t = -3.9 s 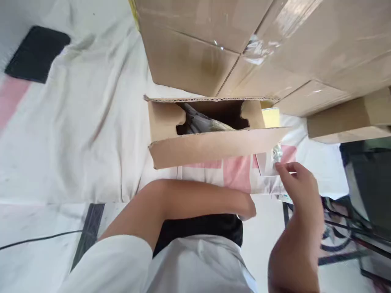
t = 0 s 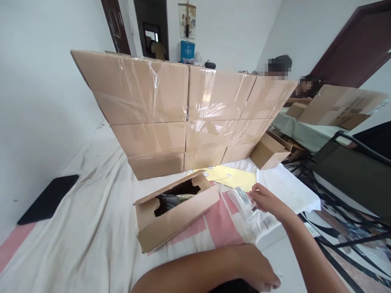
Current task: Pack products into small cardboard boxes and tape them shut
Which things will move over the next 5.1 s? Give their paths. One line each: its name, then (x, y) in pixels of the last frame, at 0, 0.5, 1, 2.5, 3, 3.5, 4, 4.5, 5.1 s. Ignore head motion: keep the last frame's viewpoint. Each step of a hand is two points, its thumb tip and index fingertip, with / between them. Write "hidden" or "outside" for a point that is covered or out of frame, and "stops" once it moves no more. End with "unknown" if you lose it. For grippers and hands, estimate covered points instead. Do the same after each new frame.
strip of clear tape: hidden hidden hidden hidden (263, 218) (269, 221) (276, 229) (288, 240) (305, 265)
left hand: (272, 290)/(270, 288) (256, 220)/(249, 190) (250, 215)/(244, 189) (250, 215)/(242, 188) (251, 214)/(244, 189) stops
right hand: (246, 191)/(255, 193) (248, 194)/(254, 195) (250, 200)/(255, 199) (253, 209)/(254, 211) (263, 220)/(264, 223) (275, 222)/(271, 228) (291, 240)/(282, 244) (314, 265)/(306, 267) outside

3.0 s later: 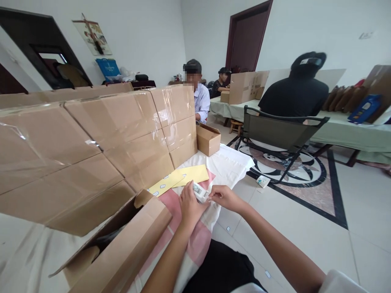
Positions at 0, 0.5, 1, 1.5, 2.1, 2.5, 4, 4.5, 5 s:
strip of clear tape: (208, 198) (211, 197) (217, 201) (223, 204) (237, 214) (236, 218) (233, 221) (227, 223) (230, 221)
left hand: (206, 198)/(193, 182) (207, 197)/(193, 181) (207, 198)/(193, 181) (206, 199)/(193, 181) (207, 200)/(194, 181) (207, 199)/(200, 185) (207, 200)/(206, 196) stops
right hand: (208, 199)/(211, 200) (211, 197)/(216, 201) (225, 203)/(224, 209) (239, 211)/(236, 215) (264, 228)/(265, 235) (265, 235)/(265, 242) (261, 246)/(264, 249) (251, 247)/(256, 250) (255, 245)/(255, 249)

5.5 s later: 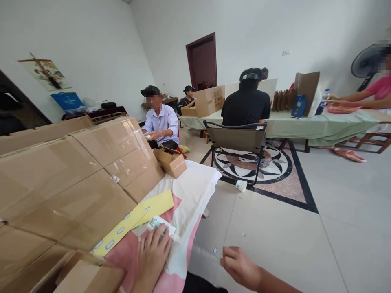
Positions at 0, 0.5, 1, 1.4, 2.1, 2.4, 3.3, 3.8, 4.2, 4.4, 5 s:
strip of clear tape: (199, 250) (187, 252) (170, 240) (167, 245) (167, 244) (166, 244) (166, 251) (152, 263) (155, 269) (146, 276) outside
left hand: (167, 236)/(168, 231) (167, 239)/(169, 230) (165, 240)/(168, 230) (162, 240)/(166, 229) (160, 239)/(161, 229) (160, 239)/(161, 229) (161, 241)/(152, 223) (152, 248)/(154, 246) (146, 255)/(150, 255) (136, 256)/(138, 257) outside
right hand: (224, 263)/(225, 271) (201, 239)/(197, 238) (170, 231)/(173, 232) (163, 236)/(170, 239) (162, 235)/(170, 236) (161, 236)/(170, 237) (162, 239)/(171, 240) (151, 248)/(155, 253) (158, 258)/(164, 255) (172, 254)/(174, 258) (195, 266)/(200, 271)

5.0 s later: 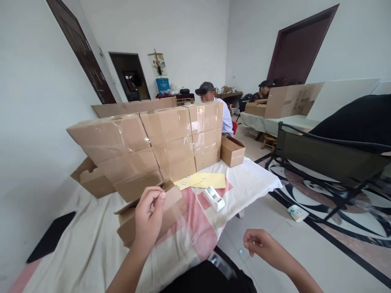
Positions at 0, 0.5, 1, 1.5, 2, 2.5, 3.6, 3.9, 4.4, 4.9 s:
strip of clear tape: (176, 228) (187, 193) (231, 141) (241, 131) (230, 128) hidden (228, 118) (228, 120) (229, 119) hidden
left hand: (162, 193)/(165, 200) (185, 158)/(179, 167) (234, 129)/(229, 133) (238, 119)/(237, 120) (236, 114)/(230, 111) unknown
right hand: (244, 242)/(248, 250) (242, 214)/(245, 224) (250, 176)/(252, 172) stops

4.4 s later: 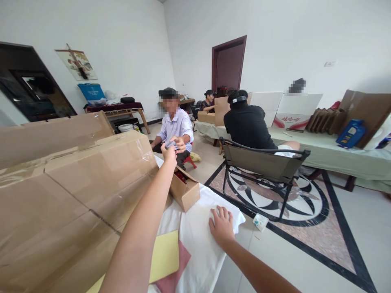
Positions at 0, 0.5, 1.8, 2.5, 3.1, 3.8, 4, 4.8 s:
left hand: (176, 146)/(166, 142) (175, 144)/(173, 146) unknown
right hand: (212, 218)/(211, 211) (212, 218)/(212, 211) (212, 218)/(213, 209) (211, 218)/(213, 212) (212, 218)/(213, 213) (211, 220)/(212, 214) (212, 221)/(212, 219) outside

